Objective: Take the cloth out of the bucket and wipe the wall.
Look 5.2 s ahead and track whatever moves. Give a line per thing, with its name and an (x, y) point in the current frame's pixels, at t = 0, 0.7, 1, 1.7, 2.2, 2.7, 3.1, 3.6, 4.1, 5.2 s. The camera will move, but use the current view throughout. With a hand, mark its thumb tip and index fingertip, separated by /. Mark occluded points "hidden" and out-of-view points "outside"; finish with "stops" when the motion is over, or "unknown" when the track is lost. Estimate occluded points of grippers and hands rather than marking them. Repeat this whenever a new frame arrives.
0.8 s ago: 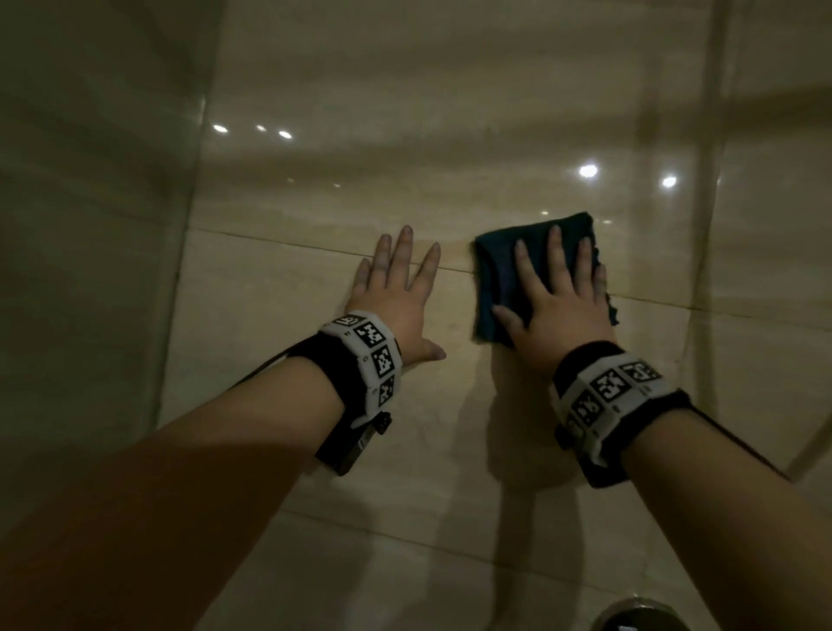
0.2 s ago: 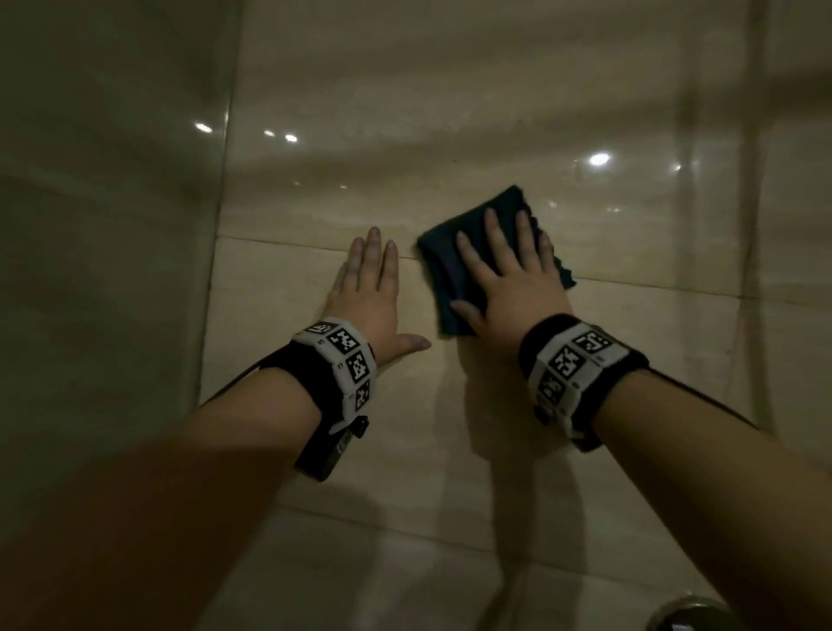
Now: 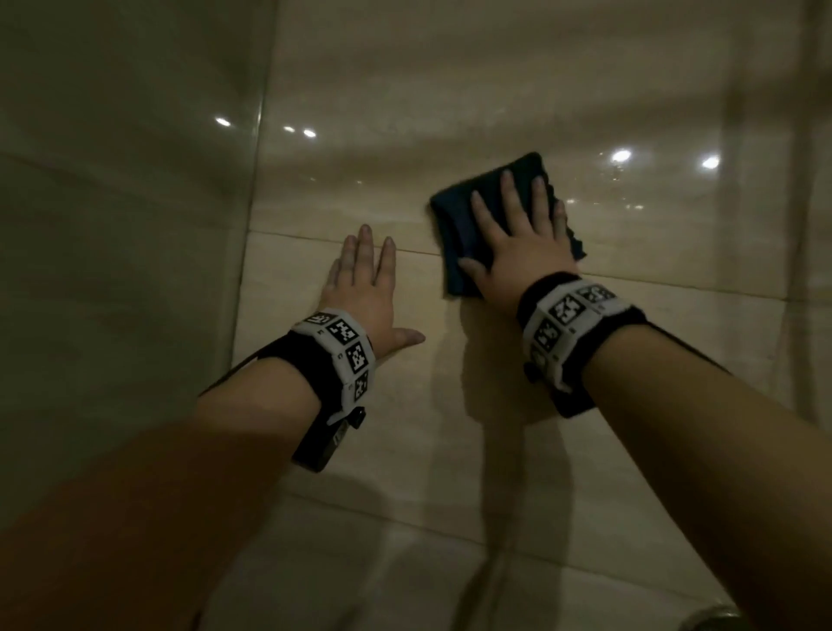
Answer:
dark teal cloth: (504, 225) (417, 212) (398, 200) (387, 205) (390, 202) (426, 197) (511, 217) outside outside hidden
left hand: (426, 334)/(385, 236) (365, 315)/(322, 247) (334, 262)/(299, 200) (366, 204)/(341, 171) (368, 181)/(360, 158) (391, 168)/(390, 153) (475, 184)/(471, 163) (800, 269)/(762, 242) outside outside
right hand: (459, 256)/(474, 188) (372, 244)/(390, 174) (382, 218)/(377, 164) (400, 203)/(409, 125) (404, 207)/(423, 125) (456, 182)/(469, 131) (551, 197)/(561, 153) outside outside unknown

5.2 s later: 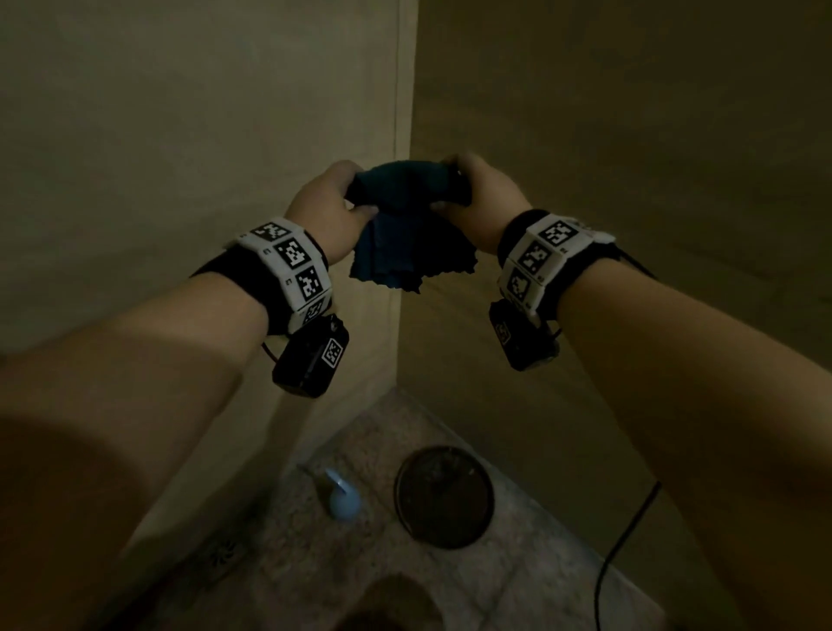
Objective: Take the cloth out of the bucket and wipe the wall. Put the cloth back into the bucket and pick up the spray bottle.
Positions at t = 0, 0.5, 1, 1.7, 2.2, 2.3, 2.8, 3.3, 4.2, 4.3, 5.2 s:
dark teal cloth: (412, 221) (430, 400) (443, 456) (447, 498) (447, 512) (446, 513) (438, 513) stops
blue spray bottle: (343, 497) (343, 497) (343, 497) (343, 497) (343, 497) (343, 497) (343, 497) (343, 497) (355, 493) (362, 488) (443, 456)
left hand: (373, 205)/(365, 191) (410, 386)/(404, 372) (427, 445)/(419, 429) (435, 490)/(428, 476) (434, 502)/(432, 492) (433, 502)/(431, 491) (419, 505)/(420, 493) (350, 517)/(353, 510) (324, 517)/(325, 508) (336, 511)/(336, 504) (406, 497)/(404, 479)
right hand: (434, 202)/(440, 170) (444, 386)/(451, 365) (458, 444)/(467, 428) (464, 490)/(456, 487) (460, 505)/(459, 500) (460, 506)/(460, 500) (449, 493)/(446, 490) (358, 487)/(366, 475) (354, 480)/(359, 472) (366, 475)/(368, 469) (447, 451)/(451, 442)

